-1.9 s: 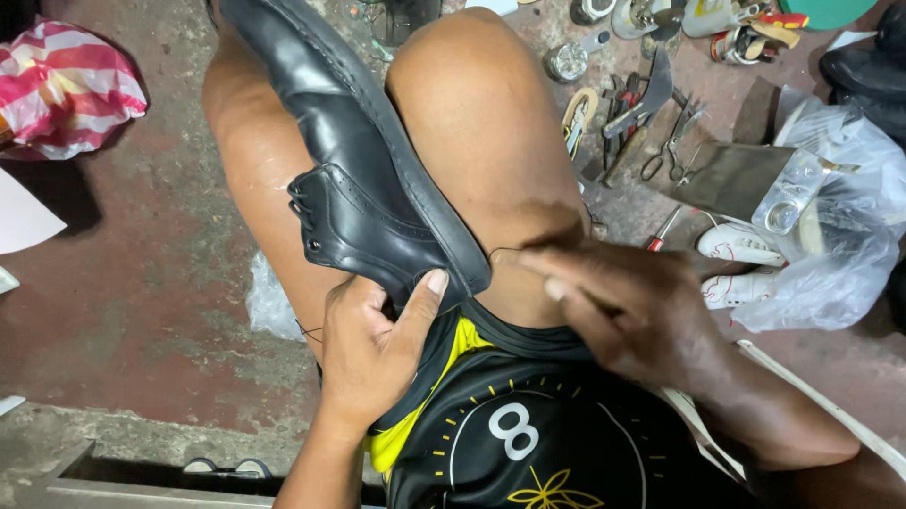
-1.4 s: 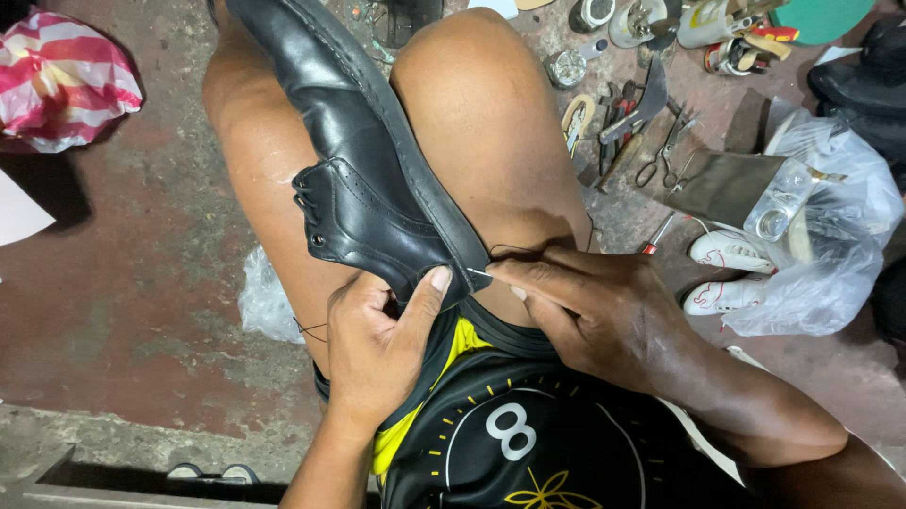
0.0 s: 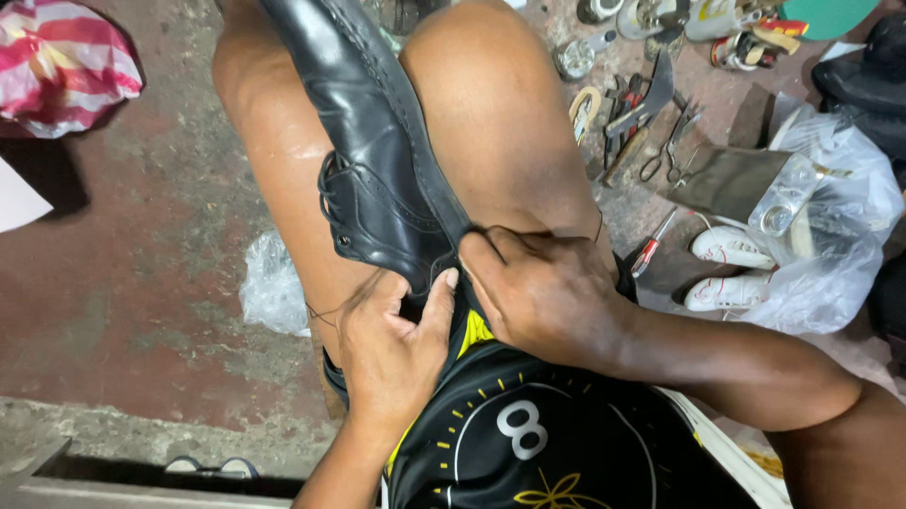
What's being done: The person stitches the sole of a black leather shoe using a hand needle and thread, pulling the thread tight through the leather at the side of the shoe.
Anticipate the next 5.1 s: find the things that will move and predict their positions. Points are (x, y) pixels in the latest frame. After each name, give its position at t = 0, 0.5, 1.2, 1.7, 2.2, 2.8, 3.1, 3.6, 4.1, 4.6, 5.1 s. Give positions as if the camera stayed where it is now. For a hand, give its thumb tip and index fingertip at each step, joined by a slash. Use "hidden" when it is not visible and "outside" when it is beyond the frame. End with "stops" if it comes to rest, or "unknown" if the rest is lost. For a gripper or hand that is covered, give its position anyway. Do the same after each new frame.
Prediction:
black leather shoe: (375, 144) (402, 147) (379, 149) (389, 150) (390, 150) (350, 154) (360, 153) (373, 154) stops
stitching awl needle: (474, 290) (545, 257) (531, 259) (504, 265) (505, 261) (552, 260) (553, 265) (525, 305) (602, 297) (573, 291) (546, 287)
black thread: (326, 315) (326, 315) (273, 343) (314, 312) (297, 319) (488, 267) (512, 268) (363, 293) (526, 308) (521, 201) (517, 206)
left hand: (449, 278)/(425, 297) (276, 332)/(240, 318) (400, 280)/(413, 277) (429, 286)/(415, 296) (431, 284)/(415, 304) (434, 316)/(409, 302) (500, 290)/(486, 273) (446, 308)/(442, 294) (481, 323)/(466, 247) (509, 321)/(430, 215) (401, 311)/(397, 279)
right hand: (470, 271)/(484, 265) (526, 259)/(538, 249) (519, 266)/(522, 252) (522, 272)/(528, 265) (512, 278)/(538, 256) (536, 274)/(587, 255) (528, 281)/(580, 258) (505, 329)/(507, 278) (552, 326)/(551, 310) (641, 118)/(667, 66) (533, 302)/(512, 245)

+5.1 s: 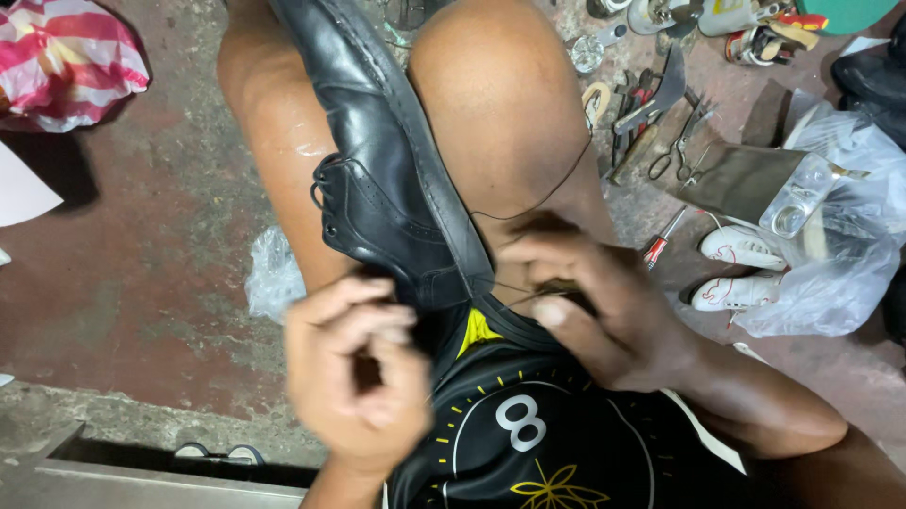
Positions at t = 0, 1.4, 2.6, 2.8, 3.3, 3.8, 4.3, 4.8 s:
stitching awl needle: (552, 290) (527, 270) (604, 265) (593, 260) (523, 266) (547, 254) (506, 279) (493, 268)
black thread: (531, 209) (563, 180) (538, 276) (533, 276) (573, 197) (526, 235) (510, 236) (510, 236)
left hand: (404, 312)/(402, 279) (432, 290)/(424, 285) (440, 291)/(430, 283) (437, 283)/(425, 288) (444, 286)/(426, 299) (473, 272)/(450, 234) (479, 244)/(470, 233) (461, 286)/(447, 280)
right hand: (539, 305)/(519, 247) (481, 303)/(494, 233) (557, 282)/(565, 271) (560, 279)/(567, 288) (490, 269)/(514, 285) (550, 242)/(532, 261) (546, 291)/(505, 258) (547, 295)/(508, 262)

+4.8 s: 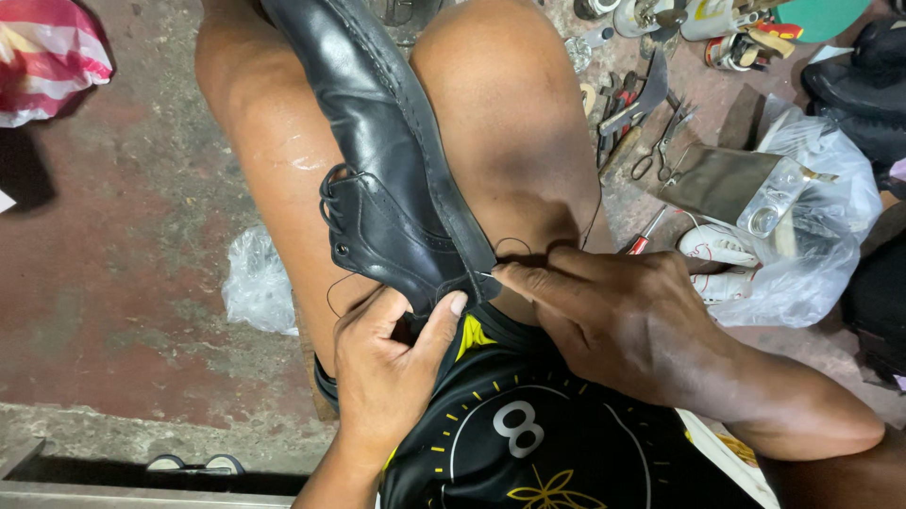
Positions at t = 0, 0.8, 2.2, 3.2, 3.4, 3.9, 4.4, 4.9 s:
black leather shoe: (385, 156) (381, 151) (449, 147) (419, 158) (411, 150) (400, 166) (398, 138) (396, 140)
stitching awl needle: (494, 277) (481, 266) (575, 260) (501, 228) (515, 231) (562, 237) (569, 257) (522, 314)
black thread: (512, 243) (512, 243) hidden (328, 287) (321, 278) (303, 304) (518, 260) (528, 252)
left hand: (461, 296)/(446, 289) (458, 286)/(431, 308) (401, 346)/(397, 345) (446, 265)/(435, 288) (439, 263)/(434, 278) (428, 281)/(419, 290) (490, 306)/(467, 280) (476, 273)/(472, 263)
right hand: (549, 304)/(510, 271) (518, 292)/(512, 278) (557, 267)/(559, 252) (469, 246)/(479, 235) (520, 248)/(533, 230) (544, 250)/(598, 229) (549, 272)/(611, 253) (527, 335)/(552, 294)

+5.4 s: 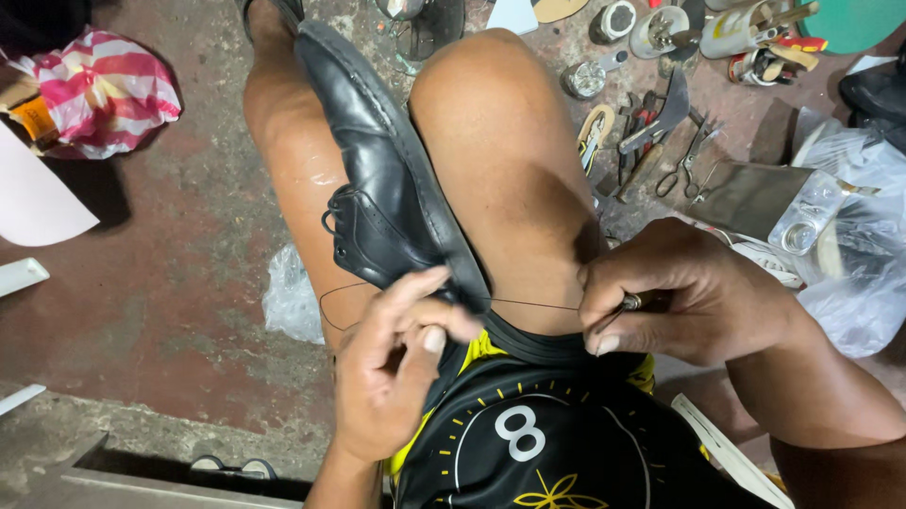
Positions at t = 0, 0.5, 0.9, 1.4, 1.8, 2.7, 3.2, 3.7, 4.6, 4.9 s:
black leather shoe: (385, 177) (392, 171) (393, 173) (397, 189) (405, 185) (401, 184) (412, 176) (412, 180) (420, 203) (405, 181)
stitching awl needle: (627, 301) (595, 284) (575, 274) (531, 298) (515, 290) (518, 278) (505, 267) (634, 255) (564, 244) (621, 188)
black thread: (535, 304) (504, 320) (524, 216) (514, 227) (347, 296) (420, 308) (411, 319) (551, 281) (537, 247) (529, 243)
left hand: (449, 320)/(439, 260) (514, 334)/(440, 217) (513, 327)/(435, 215) (397, 303)/(397, 285) (438, 287)/(407, 314) (452, 285)/(428, 302) (431, 301)/(425, 308) (432, 307)/(432, 300) (446, 320)/(449, 314) (461, 303)/(445, 285)
right hand: (592, 349)/(602, 337) (535, 221)/(549, 213) (587, 271)/(570, 226) (504, 348)/(501, 263) (471, 327)/(481, 249) (488, 330)/(490, 228) (505, 316)/(503, 232) (592, 276)/(607, 277) (529, 261)/(549, 278) (623, 209)/(597, 217)

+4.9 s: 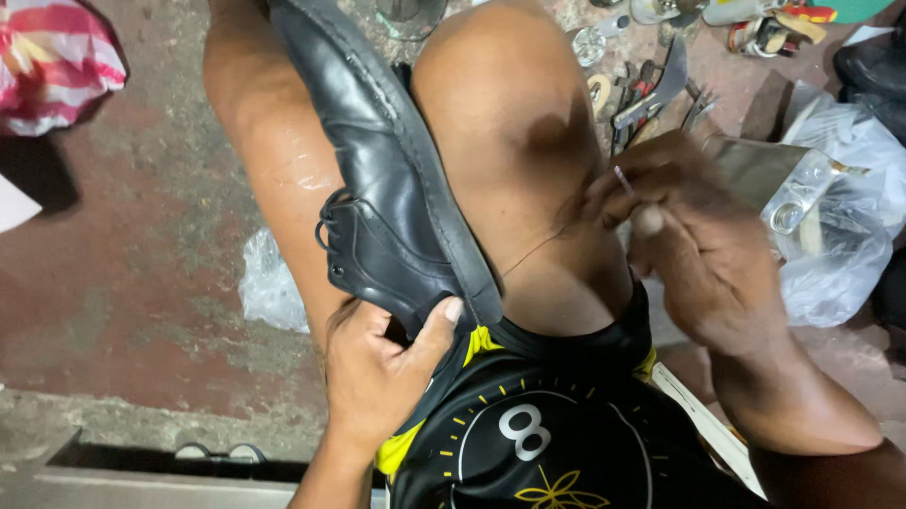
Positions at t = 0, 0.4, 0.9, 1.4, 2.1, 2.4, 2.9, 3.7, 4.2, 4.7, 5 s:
black leather shoe: (385, 177) (381, 176) (380, 178) (383, 179) (384, 178) (391, 173) (382, 172) (420, 172) (396, 178) stops
stitching awl needle: (630, 191) (490, 294) (480, 282) (481, 282) (479, 279) (475, 275) (502, 272) (547, 266) (485, 281) (525, 261) (550, 249)
black thread: (531, 254) hidden hidden hidden (338, 319) (338, 319) (314, 325) (274, 334) (311, 321) (310, 309) (310, 322)
left hand: (452, 309)/(434, 289) (446, 298)/(437, 288) (447, 294)/(434, 292) (449, 299)/(433, 286) (450, 298)/(434, 286) (456, 295)/(437, 294) (450, 296)/(431, 291) (391, 355)/(381, 345) (410, 298)/(410, 305) (413, 302)/(412, 306) (415, 302)/(405, 324)
right hand: (632, 214)/(602, 221) (546, 307)/(500, 283) (539, 308)/(493, 275) (546, 305)/(499, 272) (536, 311)/(498, 275) (532, 322)/(493, 285) (477, 288)/(485, 281) (526, 271)/(526, 262) (503, 292)/(509, 280) (514, 298)/(502, 282) (508, 289)/(508, 278)

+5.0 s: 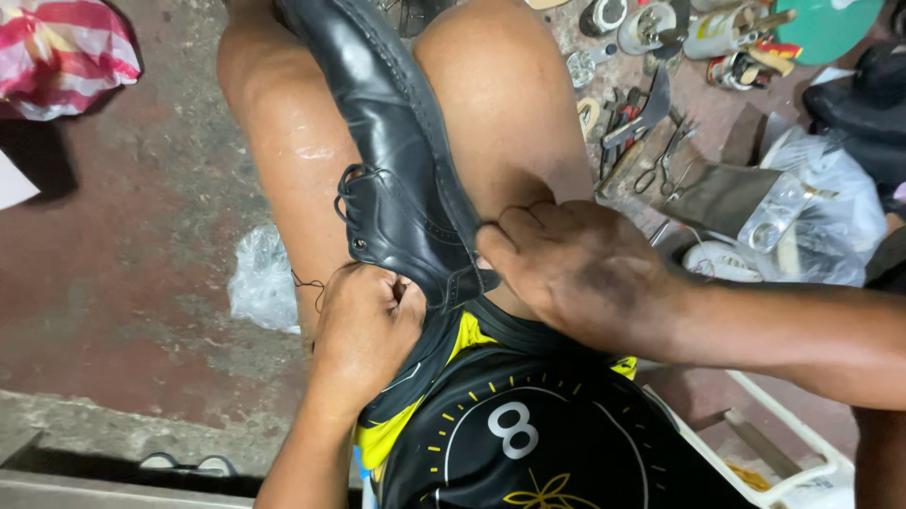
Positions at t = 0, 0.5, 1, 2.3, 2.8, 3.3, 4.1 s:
black leather shoe: (396, 156) (386, 155) (379, 145) (386, 147) (382, 144) (402, 158) (420, 140)
stitching awl needle: (547, 229) (588, 211) (533, 249) (677, 113) (580, 207) (504, 281) (534, 245)
black thread: (311, 290) (519, 230) (496, 256) (520, 209) (541, 186) (541, 200) (363, 289)
left hand: (413, 282)/(402, 304) (388, 276)/(375, 280) (485, 269)/(475, 256) (504, 301)/(426, 171) (479, 296)/(432, 204) (419, 292)/(413, 274) (336, 299)/(339, 288)
right hand: (506, 266)/(506, 255) (548, 224)/(607, 220) (517, 279)/(567, 252) (629, 122)/(645, 93) (522, 274)/(503, 229) (465, 343)/(475, 238) (479, 300)/(500, 217)

